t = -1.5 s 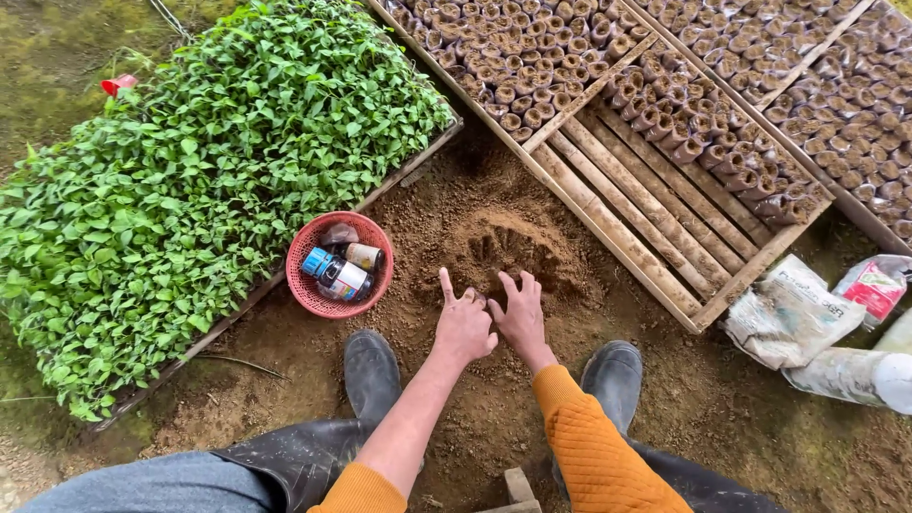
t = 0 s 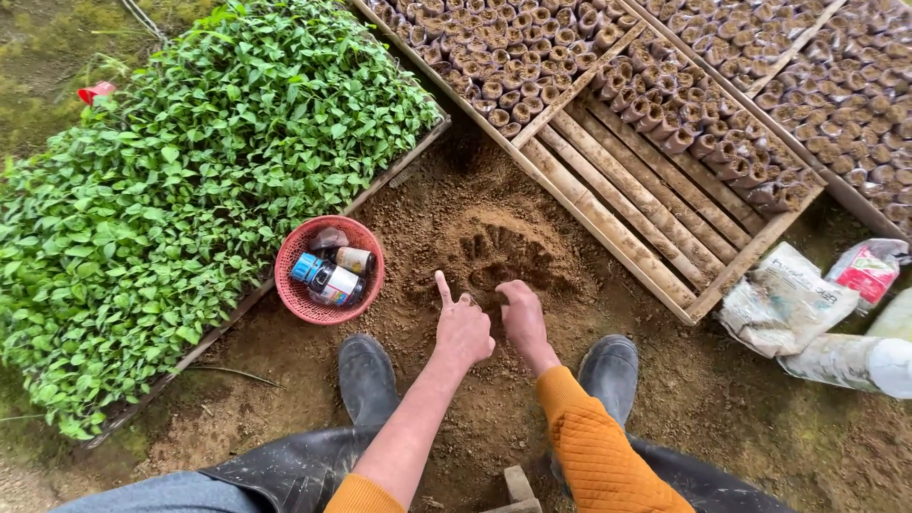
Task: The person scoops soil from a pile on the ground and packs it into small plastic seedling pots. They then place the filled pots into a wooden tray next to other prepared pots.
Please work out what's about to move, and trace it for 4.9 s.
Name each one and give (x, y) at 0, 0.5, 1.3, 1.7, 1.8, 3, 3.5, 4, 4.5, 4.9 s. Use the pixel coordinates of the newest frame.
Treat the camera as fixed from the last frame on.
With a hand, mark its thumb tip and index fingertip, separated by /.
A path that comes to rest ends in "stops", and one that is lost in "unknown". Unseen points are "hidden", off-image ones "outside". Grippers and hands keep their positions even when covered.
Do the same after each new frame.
small plastic seedling pot: (472, 304) (492, 310) (484, 311) (487, 300) (485, 302) (478, 295) (466, 290) (496, 294) (476, 292) (488, 288)
left hand: (482, 341)/(475, 327) (498, 339)/(495, 330) (493, 349)/(488, 337) (500, 337)/(492, 326) (503, 335)/(491, 325) (491, 326)/(483, 326) (478, 325)/(471, 317) (505, 326)/(501, 322) (489, 323)/(483, 312) (495, 320)/(492, 313)
right hand: (502, 313)/(492, 295) (520, 319)/(523, 287) (513, 287)/(508, 278) (519, 331)/(531, 291) (506, 332)/(517, 295) (512, 299)/(499, 276) (496, 316)/(484, 298) (522, 297)/(518, 274) (500, 309)/(492, 302) (512, 301)/(488, 288)

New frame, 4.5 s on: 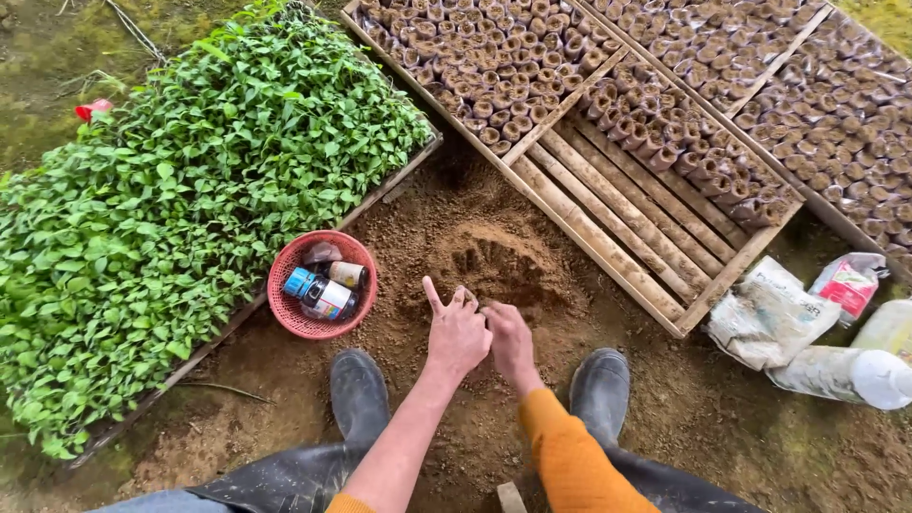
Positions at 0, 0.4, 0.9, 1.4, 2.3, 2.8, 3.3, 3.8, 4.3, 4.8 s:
small plastic seedling pot: (467, 301) (479, 297) (470, 300) (443, 282) (470, 307) (484, 310) (478, 300) (474, 305) (468, 307) (466, 309)
left hand: (480, 331)/(474, 321) (486, 329)/(484, 322) (484, 332)/(478, 325) (453, 308)/(457, 303) (478, 336)/(477, 330) (487, 338)/(486, 330) (458, 287)/(460, 287) (466, 282)/(488, 294) (464, 284)/(484, 294) (460, 287)/(479, 298)
right hand: (491, 319)/(483, 312) (503, 310)/(479, 297) (506, 297)/(489, 282) (433, 372)/(421, 354) (501, 307)/(495, 297) (496, 319)/(486, 314) (495, 308)/(489, 301) (512, 318)/(529, 298) (502, 320)/(508, 301) (498, 309)/(491, 302)

